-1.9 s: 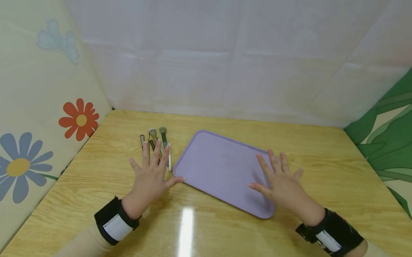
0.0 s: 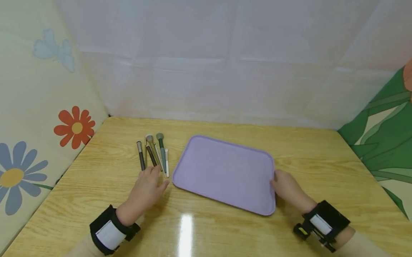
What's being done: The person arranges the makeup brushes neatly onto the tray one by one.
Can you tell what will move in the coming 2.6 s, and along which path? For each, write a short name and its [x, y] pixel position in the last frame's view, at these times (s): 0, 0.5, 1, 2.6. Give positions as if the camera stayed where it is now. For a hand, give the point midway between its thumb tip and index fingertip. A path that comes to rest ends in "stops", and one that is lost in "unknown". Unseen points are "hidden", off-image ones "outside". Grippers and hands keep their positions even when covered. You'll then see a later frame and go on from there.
left hand: [171, 174] [167, 173] [161, 167] unknown
right hand: [281, 180] [279, 173] [278, 170] [275, 164]

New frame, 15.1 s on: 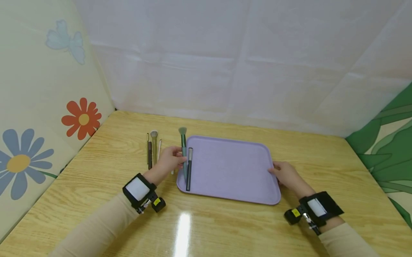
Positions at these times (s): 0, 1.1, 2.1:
green makeup brush: hidden [195, 162] [201, 168]

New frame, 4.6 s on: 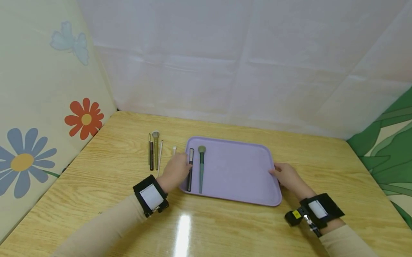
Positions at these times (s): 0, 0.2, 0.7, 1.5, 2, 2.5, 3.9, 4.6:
small white makeup brush: [174, 151] [174, 151] [174, 151] [172, 161] [172, 159] [171, 159] [171, 161] [174, 161]
left hand: [198, 165] [193, 163] [185, 161] [181, 163] [181, 162] [181, 162] [184, 162] [189, 162]

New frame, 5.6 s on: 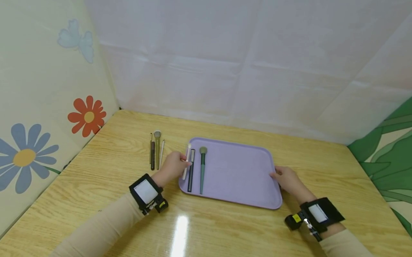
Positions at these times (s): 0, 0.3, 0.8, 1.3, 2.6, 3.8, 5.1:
small white makeup brush: [187, 161] [189, 163] [193, 166] [198, 169] [207, 173] [212, 178] [214, 178]
left hand: [197, 164] [199, 165] [204, 167] [208, 170] [218, 176] [222, 183] [223, 181]

